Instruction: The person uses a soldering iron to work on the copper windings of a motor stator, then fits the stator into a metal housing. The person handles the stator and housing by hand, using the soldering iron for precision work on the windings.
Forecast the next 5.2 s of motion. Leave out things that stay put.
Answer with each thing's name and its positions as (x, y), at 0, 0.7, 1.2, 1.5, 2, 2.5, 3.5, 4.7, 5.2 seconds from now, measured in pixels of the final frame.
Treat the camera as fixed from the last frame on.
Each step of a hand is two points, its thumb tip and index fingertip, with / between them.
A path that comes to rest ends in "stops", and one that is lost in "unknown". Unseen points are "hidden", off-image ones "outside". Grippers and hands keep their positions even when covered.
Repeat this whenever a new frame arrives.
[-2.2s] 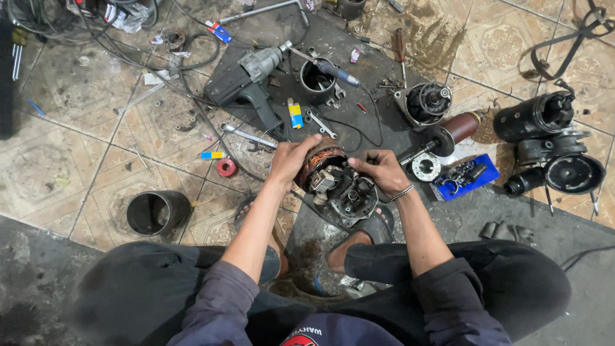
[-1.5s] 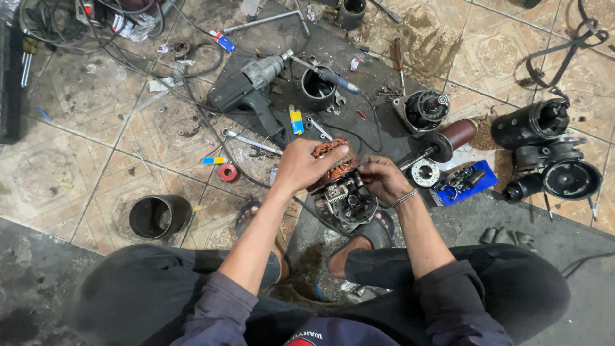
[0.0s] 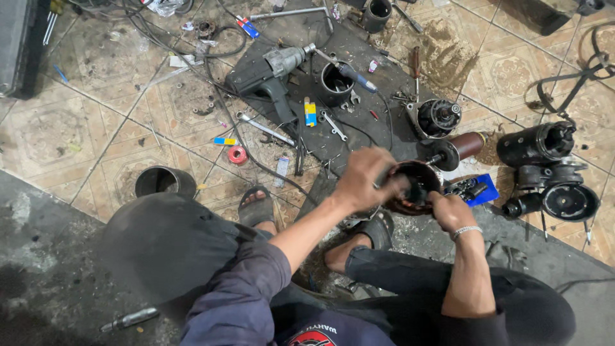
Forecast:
copper-wound stator ring: (411, 187) (365, 207) (373, 202) (384, 195) (386, 194) (372, 190) (370, 193) (342, 213) (343, 212)
round metal motor housing: (352, 222) (343, 196) (346, 200) (349, 199) (349, 199) (332, 200) (332, 203) stops
left hand: (402, 184)/(389, 167) (342, 198)/(330, 184) (345, 203)/(333, 199) (346, 203)/(332, 195) (342, 203)/(329, 196) (330, 210)/(317, 207) (324, 202)/(318, 193) (321, 197)/(322, 196) (320, 200)/(321, 196)
right hand: (433, 194)/(435, 215) (382, 213)/(384, 222) (388, 211)/(386, 226) (396, 207)/(392, 220) (397, 206)/(392, 217) (389, 201)/(387, 211) (387, 204)/(386, 215) (353, 213)/(358, 217) (355, 211)/(358, 213)

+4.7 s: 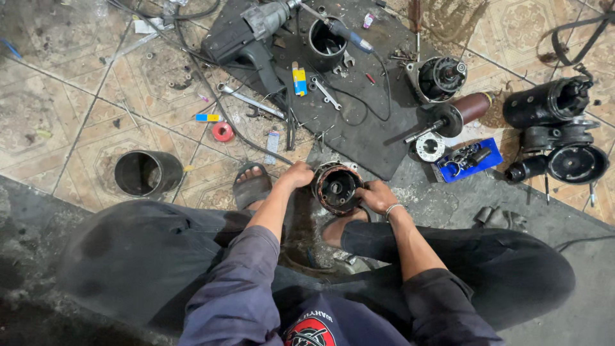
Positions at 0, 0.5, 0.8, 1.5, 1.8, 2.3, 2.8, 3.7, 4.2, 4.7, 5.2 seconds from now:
copper-wound stator ring: (338, 187) (339, 186) (341, 188) (343, 186) (339, 189) (337, 185) (336, 186) (336, 187) (333, 173) (336, 170) (340, 169)
round metal motor housing: (332, 183) (331, 181) (333, 183) (336, 181) (333, 182) (337, 181) (336, 180) (335, 168) stops
left hand: (316, 172)/(317, 170) (315, 175)/(316, 170) (321, 184)/(318, 175) (320, 181)/(319, 173) (320, 182)/(319, 172) (323, 180)/(320, 170) (321, 179)/(317, 164) (331, 154)/(325, 158) (330, 142)/(317, 145) (335, 142)/(309, 139) (343, 141)/(312, 138)
right hand: (350, 187)/(355, 190) (352, 185)/(355, 186) (354, 187)/(358, 187) (357, 188)/(361, 184) (351, 187)/(352, 182) (347, 182)/(352, 182) (345, 182)/(351, 183) (338, 182)/(356, 186) (337, 169)/(352, 176) (340, 166)/(354, 173) (348, 162)/(357, 165)

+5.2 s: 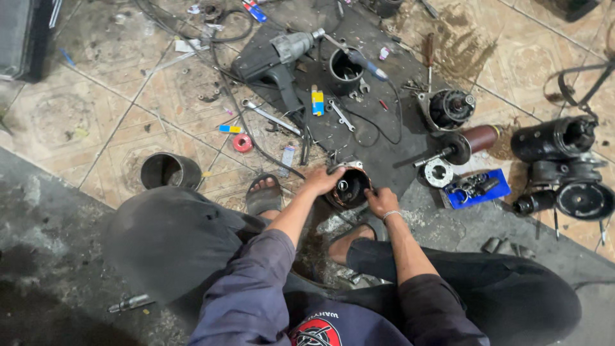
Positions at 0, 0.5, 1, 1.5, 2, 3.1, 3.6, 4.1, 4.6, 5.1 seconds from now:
small dark metal part: hidden hidden hidden hidden hidden (317, 154) (316, 153) (360, 150) (351, 162) (351, 164)
left hand: (354, 160)/(325, 156) (382, 168)/(359, 153) (374, 178)/(364, 159) (358, 174)/(360, 159) (364, 166)/(360, 156) (325, 153)/(322, 145) (323, 143)/(317, 141) (362, 160)/(361, 151) (355, 154)/(349, 153) (344, 165)/(336, 163)
right hand: (358, 181)/(367, 185) (376, 178)/(373, 178) (370, 190)/(368, 180) (363, 189)/(356, 179) (361, 174)/(362, 168) (320, 156)/(330, 152) (312, 152)/(315, 148) (367, 150)/(372, 148) (368, 157)/(360, 163) (367, 157)/(360, 168)

